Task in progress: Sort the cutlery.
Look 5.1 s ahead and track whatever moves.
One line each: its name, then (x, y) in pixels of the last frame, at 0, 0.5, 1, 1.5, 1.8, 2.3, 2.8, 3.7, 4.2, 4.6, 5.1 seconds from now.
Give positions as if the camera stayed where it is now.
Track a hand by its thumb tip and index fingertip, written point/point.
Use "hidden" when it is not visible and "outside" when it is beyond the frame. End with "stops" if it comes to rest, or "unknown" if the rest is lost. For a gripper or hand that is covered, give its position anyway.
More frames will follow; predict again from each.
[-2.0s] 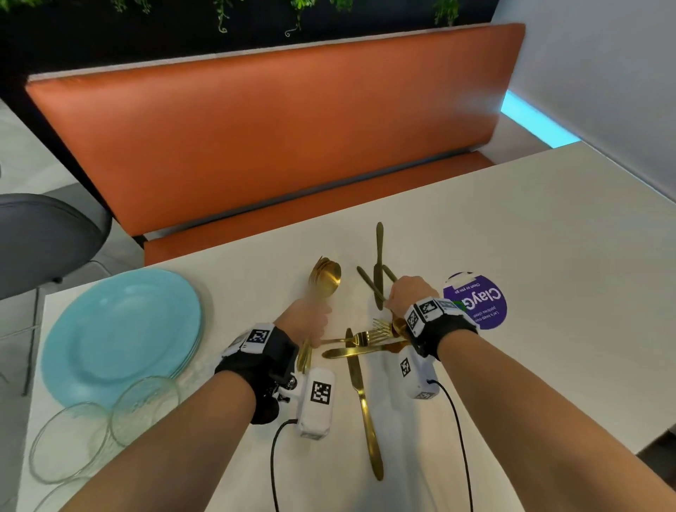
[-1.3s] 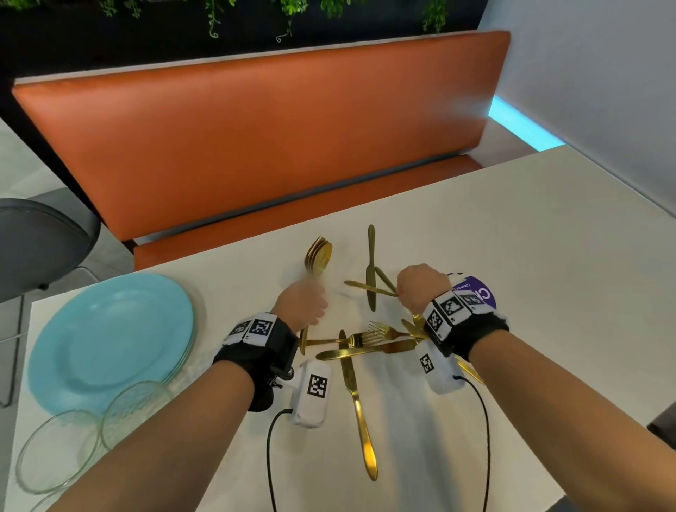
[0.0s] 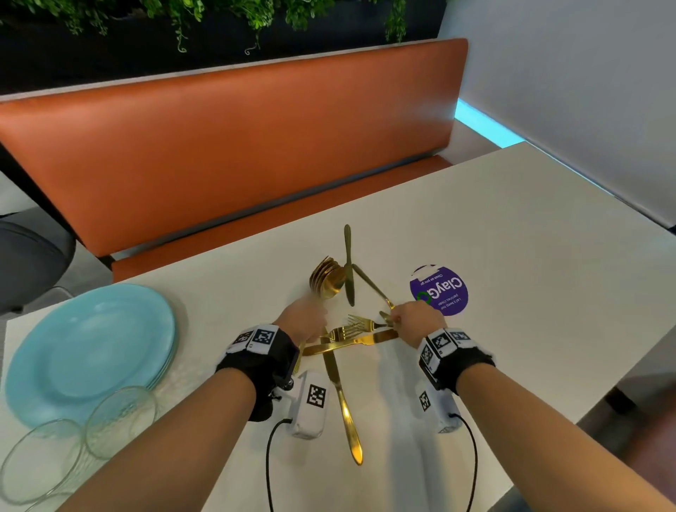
bunch of gold spoons and forks: (315, 308) (311, 308) (311, 308) (325, 309) (317, 318) (278, 309) (261, 310) (302, 321) (311, 315) (295, 311) (290, 310)
gold fork: (384, 326) (384, 326) (397, 321) (357, 310) (327, 317) (282, 309) hidden hidden hidden hidden hidden
gold fork: (322, 339) (322, 339) (322, 339) (322, 339) (322, 339) (322, 339) (295, 327) (303, 308) (314, 304) hidden hidden
left hand: (323, 307)/(327, 315) (319, 307)/(323, 314) (318, 308)/(324, 312) (335, 309)/(341, 315) (327, 315)/(333, 320) (282, 311)/(292, 313) (266, 305)/(277, 311) (311, 315)/(317, 324) (323, 312)/(320, 323) (303, 305)/(306, 314) (302, 305)/(304, 312)
right hand: (398, 318)/(393, 321) (395, 322)/(395, 317) (398, 324)/(404, 323) (356, 304)/(359, 310) (326, 314)/(331, 324) (322, 307)/(321, 311) (311, 317)/(311, 314) (311, 307)/(308, 306) (328, 299)/(319, 295) (397, 291)/(406, 292) (395, 292)/(396, 295)

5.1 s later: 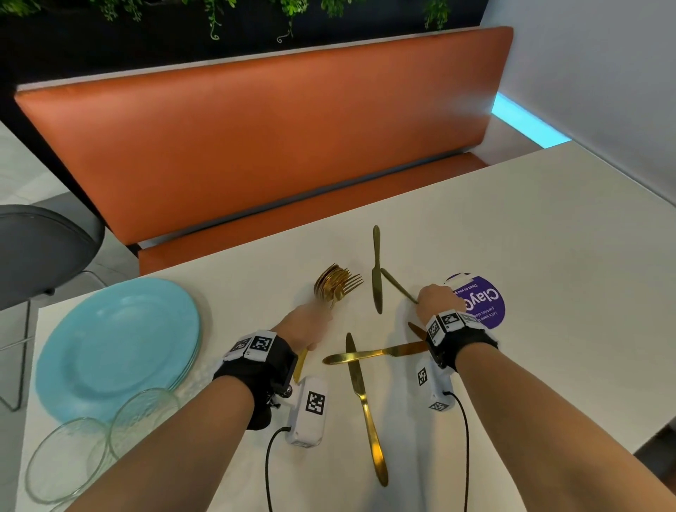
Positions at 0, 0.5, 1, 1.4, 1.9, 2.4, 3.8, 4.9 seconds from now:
bunch of gold spoons and forks: (317, 317) (318, 305) (333, 339) (310, 362) (267, 399) (255, 416) (245, 426) (229, 415)
gold fork: (413, 300) (409, 292) (337, 340) hidden hidden hidden hidden hidden
left hand: (329, 311)/(331, 320) (327, 298)/(331, 302) (343, 338)/(351, 346) (321, 373)/(329, 375) (274, 411)/(277, 402) (255, 423)/(251, 424) (261, 425)/(233, 401) (385, 351)/(384, 341)
right hand: (426, 301)/(427, 304) (423, 280)/(417, 275) (361, 327)/(355, 329) (332, 359)/(329, 351) (281, 438)/(273, 399) (264, 439)/(250, 407) (292, 428)/(282, 399) (491, 383)/(486, 380)

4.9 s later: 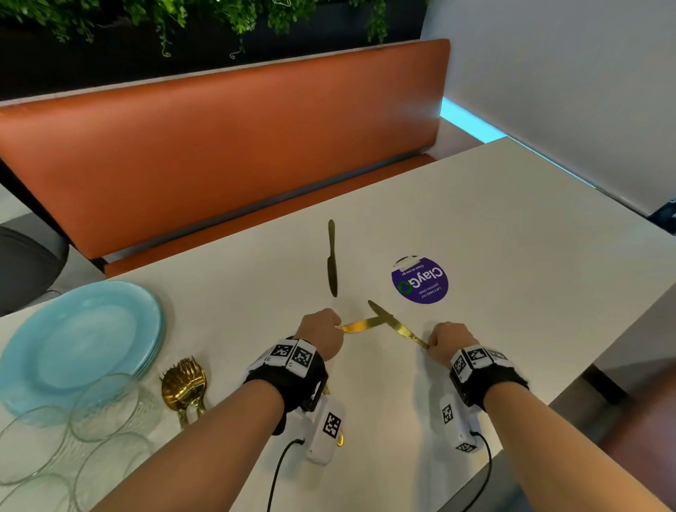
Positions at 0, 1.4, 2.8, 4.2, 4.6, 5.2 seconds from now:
gold knife: (410, 335) (294, 280) (295, 285) (253, 321) (257, 315) (266, 311)
gold knife: (332, 258) (332, 258) (321, 273) (256, 319) (260, 315) (268, 311)
gold knife: (349, 328) (349, 328) (349, 328) (340, 330) (341, 330) (304, 309)
left hand: (335, 324)/(336, 318) (300, 281)/(309, 286) (302, 287)/(310, 291) (259, 321)/(268, 331) (269, 312)/(270, 324) (275, 314)/(281, 318)
right hand: (435, 347)/(433, 347) (346, 270)/(347, 260) (326, 277)/(325, 286) (332, 340)/(337, 333) (333, 334)/(338, 329) (304, 313)/(304, 323)

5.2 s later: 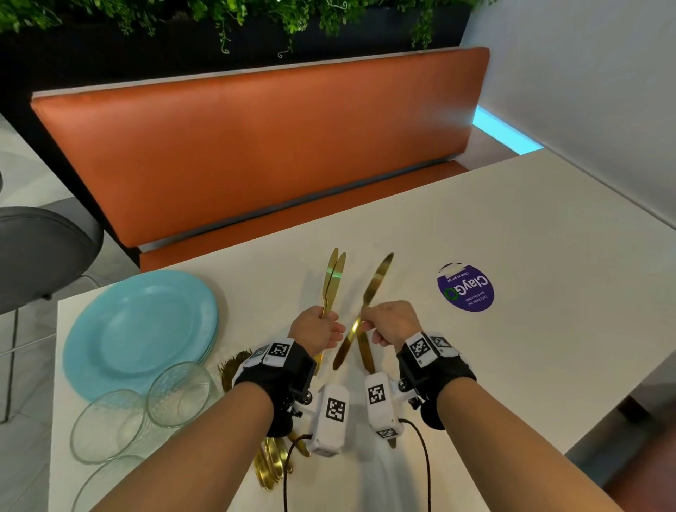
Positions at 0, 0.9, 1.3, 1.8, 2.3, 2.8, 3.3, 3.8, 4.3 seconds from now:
gold knife: (324, 310) (313, 349) (309, 362) (304, 374) (303, 386) (292, 397) (284, 404) stops
gold knife: (363, 310) (320, 346) (315, 357) hidden hidden hidden hidden hidden hidden
gold knife: (374, 380) (377, 386) (376, 394) (337, 372) (295, 383) hidden hidden hidden hidden
left hand: (333, 313)/(338, 318) (322, 346)/(326, 350) (319, 355)/(323, 366) (316, 367)/(315, 377) (307, 383)/(306, 389) (310, 402)/(296, 409) (277, 396)/(274, 399) (265, 391)/(260, 384) (235, 312)/(227, 307)
right hand: (361, 314)/(362, 324) (378, 376)/(385, 372) (366, 387)/(383, 387) (337, 379)/(344, 384) (309, 383)/(308, 385) (299, 395)/(298, 391) (285, 402)/(286, 398) (287, 401)/(290, 396) (255, 335)/(267, 335)

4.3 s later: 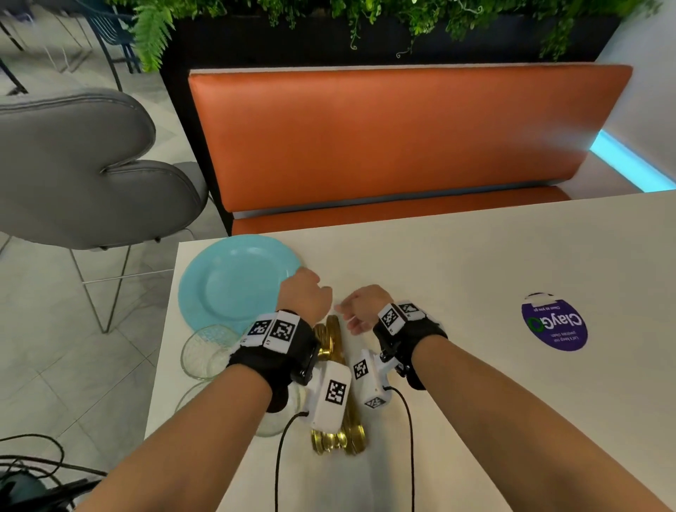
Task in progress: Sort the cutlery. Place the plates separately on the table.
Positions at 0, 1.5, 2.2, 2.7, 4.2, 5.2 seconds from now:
turquoise plate: (242, 285) (327, 239) (504, 340) (564, 360) outside outside
turquoise plate: hidden hidden hidden (539, 354) (524, 331) (521, 437)
left hand: (324, 285)/(315, 279) (296, 245)/(284, 241) (439, 309)/(439, 314) (491, 303)/(479, 319) (485, 296)/(469, 306) (455, 350)/(438, 357)
right hand: (333, 311)/(344, 313) (379, 220)/(378, 233) (555, 344)/(553, 353) (624, 378)/(618, 386) outside (582, 507)/(575, 490)

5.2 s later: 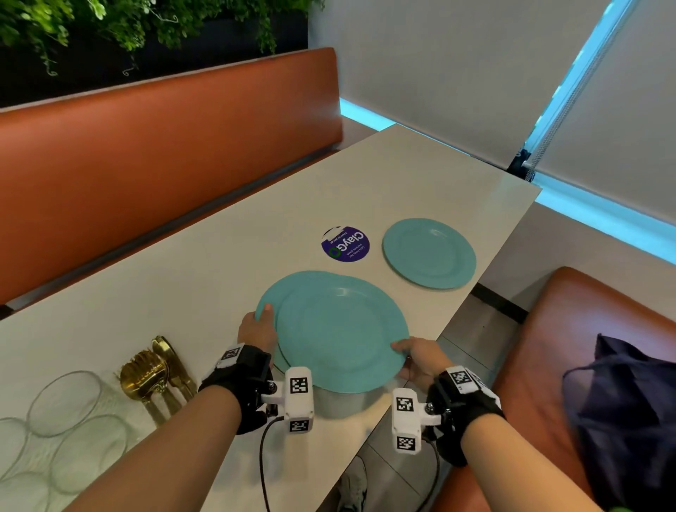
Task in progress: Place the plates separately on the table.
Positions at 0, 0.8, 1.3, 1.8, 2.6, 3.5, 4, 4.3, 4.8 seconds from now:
turquoise plate: (341, 333) (354, 340) (352, 339) (348, 340) (349, 341) (333, 365) stops
turquoise plate: (315, 317) (239, 297) (249, 295) (257, 295) (241, 289) (285, 280) (283, 220) (279, 204) (322, 186)
turquoise plate: hidden hidden hidden hidden hidden hidden hidden (271, 224) (246, 232)
left hand: (267, 300)/(267, 315) (180, 290)/(176, 302) (189, 285)/(187, 298) (197, 285)/(194, 297) (173, 280)/(177, 293) (226, 270)/(230, 273) (228, 229)/(231, 236) (220, 223)/(221, 232) (193, 229)/(195, 240)
right hand: (391, 350)/(386, 344) (392, 365)/(387, 358) (389, 366)/(389, 362) (394, 378)/(394, 371) (386, 372)/(388, 370) (344, 284)/(344, 289) (337, 209)/(330, 210) (325, 197)/(319, 197) (348, 194)/(343, 188)

